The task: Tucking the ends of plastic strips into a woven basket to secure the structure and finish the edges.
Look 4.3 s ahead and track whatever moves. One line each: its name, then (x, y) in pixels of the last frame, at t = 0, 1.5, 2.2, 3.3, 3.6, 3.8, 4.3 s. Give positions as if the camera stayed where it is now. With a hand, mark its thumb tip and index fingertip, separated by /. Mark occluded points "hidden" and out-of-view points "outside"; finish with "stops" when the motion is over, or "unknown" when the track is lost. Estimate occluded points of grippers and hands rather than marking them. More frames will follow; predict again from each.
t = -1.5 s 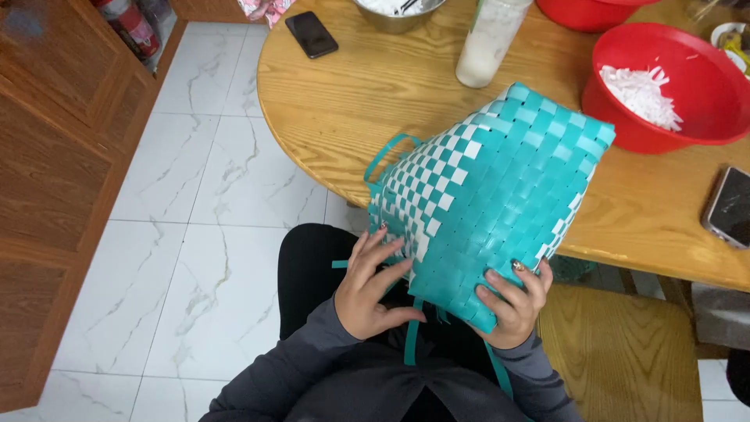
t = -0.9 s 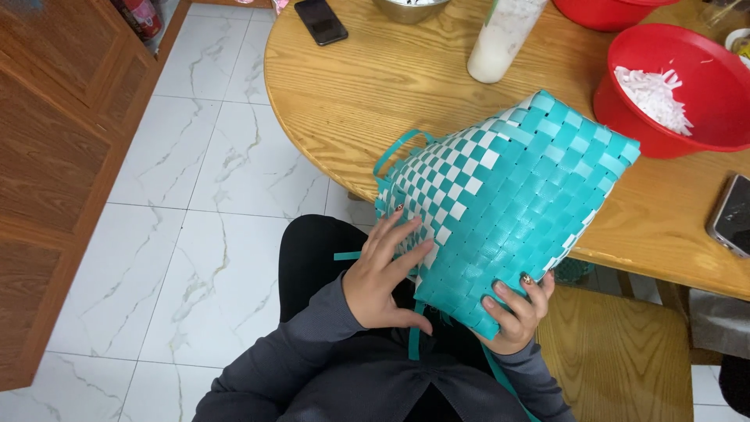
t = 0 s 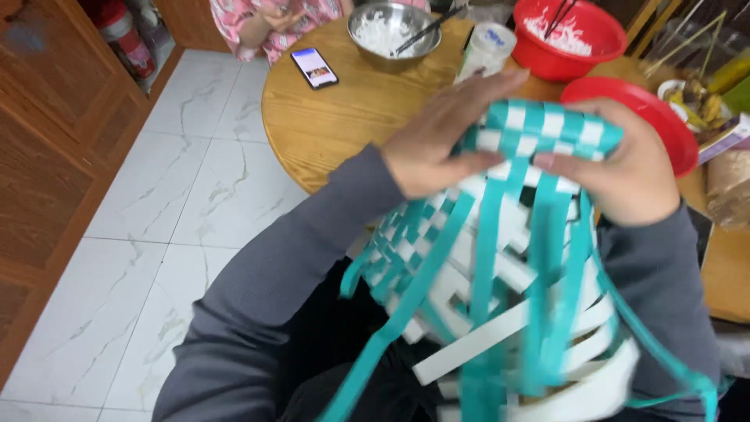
teal and white woven plastic basket: (498, 270) (439, 321) stops
left hand: (506, 162)/(521, 81) (453, 288)/(458, 257) (439, 279)/(458, 263) (455, 285)/(469, 269) (463, 276)/(464, 268) (463, 278)/(469, 268) (471, 280)/(467, 271)
right hand: (522, 164)/(552, 105) (446, 231)/(445, 218) (467, 276)/(464, 281) (468, 290)/(466, 285) (473, 283)/(470, 274) stops

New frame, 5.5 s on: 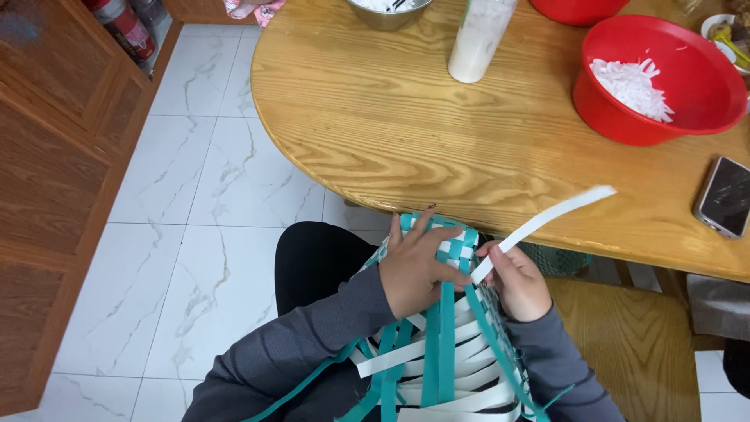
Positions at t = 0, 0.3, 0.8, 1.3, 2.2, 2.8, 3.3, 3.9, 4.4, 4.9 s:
left hand: (462, 288)/(466, 283) (458, 278)/(456, 259) (440, 281)/(452, 276) (430, 270)/(444, 268) (437, 277)/(437, 270) (434, 261)/(432, 260) (434, 276)/(437, 272) (429, 264)/(414, 269) (419, 254)/(406, 256) (414, 255)/(401, 258)
right hand: (494, 246)/(478, 251) (462, 290)/(465, 271) (457, 301)/(479, 271) (459, 305)/(488, 265) (448, 279)/(450, 279) (471, 283)/(486, 297) (459, 269)/(470, 278) (469, 278)/(445, 257) (462, 281)/(445, 255) (480, 279)/(456, 286)

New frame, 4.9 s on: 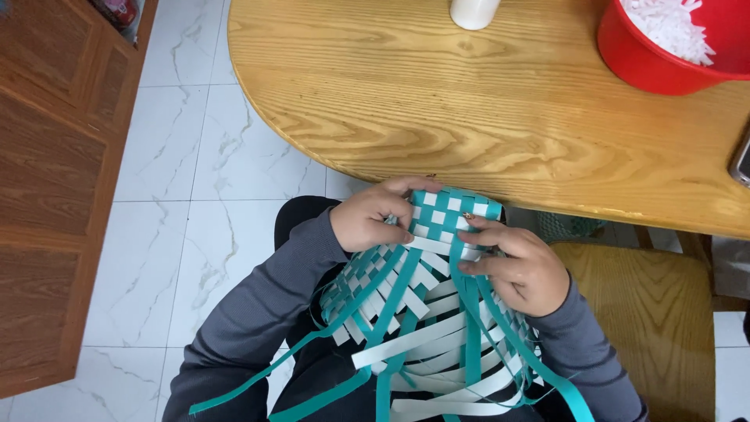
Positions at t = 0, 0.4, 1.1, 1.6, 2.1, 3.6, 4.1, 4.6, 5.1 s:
teal and white woven plastic basket: (436, 300) (438, 303) (439, 311) (445, 313) (448, 310) (440, 308) stops
left hand: (415, 234)/(401, 238) (424, 242)/(411, 245) (459, 245)/(454, 245) (478, 232)/(465, 237) (469, 231)/(484, 222) (437, 259)/(449, 254) (435, 268)/(449, 258) (433, 258)/(451, 250) (448, 274)/(451, 261)
right hand: (488, 259)/(461, 266) (468, 249)/(453, 239) (466, 260)/(468, 254) (465, 263)/(465, 258) (462, 263)/(470, 259) (453, 256)/(461, 255) (452, 263)/(460, 259) (451, 257)/(461, 257) (456, 248)/(466, 251)

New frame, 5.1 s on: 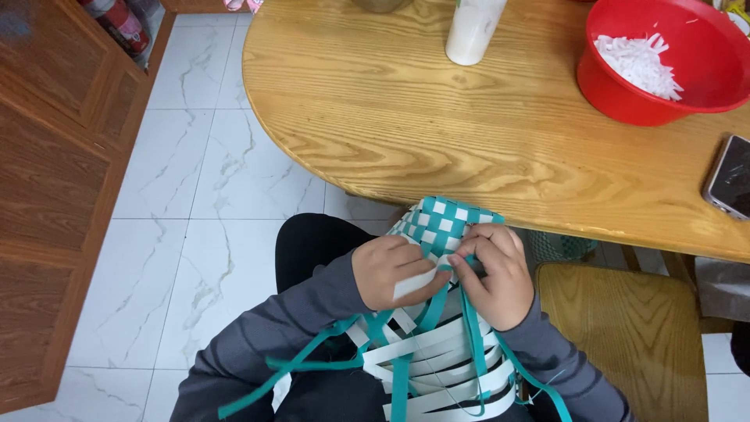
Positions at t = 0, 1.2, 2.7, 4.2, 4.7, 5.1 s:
left hand: (445, 278)/(448, 265) (435, 264)/(417, 258) (430, 271)/(427, 263) (416, 258)/(412, 257) (415, 262)/(410, 262) (418, 271)/(416, 273)
right hand: (452, 255)/(461, 258) (441, 279)/(443, 248) (445, 289)/(465, 242) (452, 269)/(477, 216) (454, 269)/(475, 220) (455, 269)/(461, 257)

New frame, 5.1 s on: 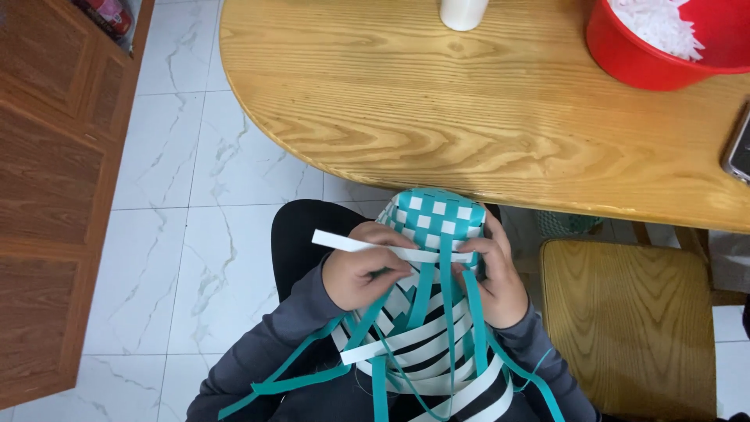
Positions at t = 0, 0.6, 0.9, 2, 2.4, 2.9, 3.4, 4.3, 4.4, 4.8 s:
left hand: (412, 269)/(410, 270) (394, 274)/(377, 228) (385, 232)/(337, 173) (456, 255)/(465, 250) (462, 274)/(462, 258) (458, 276)/(451, 273) (445, 250)/(438, 249) (425, 245)/(424, 238) (414, 246)/(419, 231) (417, 251)/(419, 245)
right hand: (454, 262)/(460, 249) (458, 269)/(463, 266) (460, 275)/(475, 274) (474, 269)/(466, 268) (455, 260)/(465, 243) (456, 253)/(454, 248) (467, 257)/(463, 233) (433, 256)/(437, 241) (435, 256)/(437, 243) (436, 262)/(434, 247)

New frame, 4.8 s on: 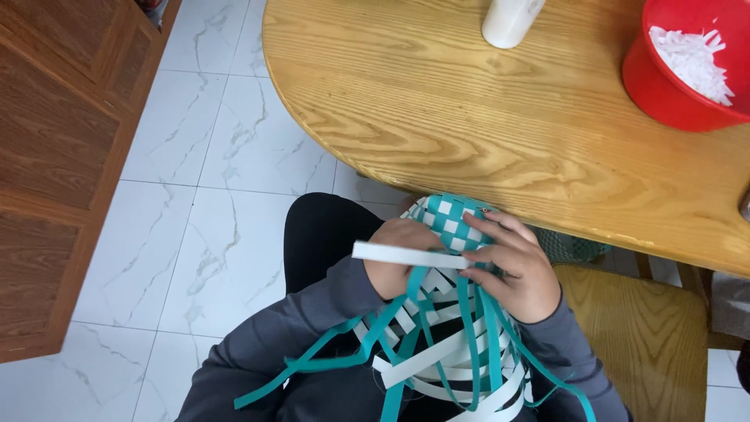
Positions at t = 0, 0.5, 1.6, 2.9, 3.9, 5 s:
teal and white woven plastic basket: (445, 307) (445, 308) (446, 301) (464, 305) (467, 305) (470, 305)
left hand: (443, 255)/(445, 250) (442, 272)/(453, 258) (453, 235)/(447, 228) (457, 259)/(463, 250) (467, 244)/(468, 241) (472, 235)/(466, 223)
right hand: (460, 268)/(461, 253) (455, 269)/(458, 259) (446, 254)/(463, 197) (482, 254)/(489, 252) (481, 262)/(495, 259) (476, 250)/(481, 233)

